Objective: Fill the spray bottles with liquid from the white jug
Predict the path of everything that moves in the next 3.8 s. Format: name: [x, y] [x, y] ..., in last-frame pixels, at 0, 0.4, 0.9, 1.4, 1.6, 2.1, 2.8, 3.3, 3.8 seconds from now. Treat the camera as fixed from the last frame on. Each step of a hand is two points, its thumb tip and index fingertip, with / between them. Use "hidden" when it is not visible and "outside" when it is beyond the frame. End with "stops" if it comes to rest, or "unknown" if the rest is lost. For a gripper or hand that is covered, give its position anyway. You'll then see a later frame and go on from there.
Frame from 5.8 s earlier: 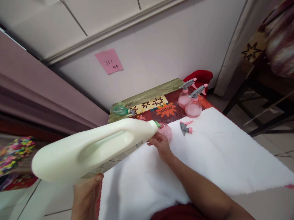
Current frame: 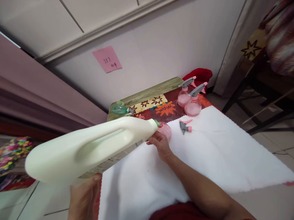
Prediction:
white plastic jug with green spout: [91, 150] [91, 150] [91, 150] [92, 150] [94, 150] [105, 155] [140, 161] [99, 175] [99, 169]
right hand: [147, 139]/[147, 134] [148, 138]/[147, 134] [148, 138]/[147, 134] [148, 138]/[147, 134] [148, 139]/[147, 134] [133, 157]/[138, 130] [156, 165]/[152, 143] [143, 150]/[140, 146] [150, 141]/[146, 138]

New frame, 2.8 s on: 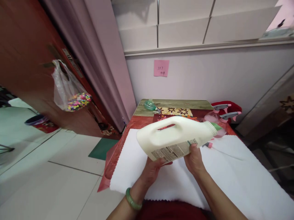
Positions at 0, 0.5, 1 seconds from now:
white plastic jug with green spout: [175, 138] [143, 134] [147, 129]
left hand: [164, 159]/[163, 147] [142, 150]/[137, 141] [151, 145]/[142, 133]
right hand: [193, 142]/[186, 131] [179, 132]/[174, 130] [183, 130]/[178, 128]

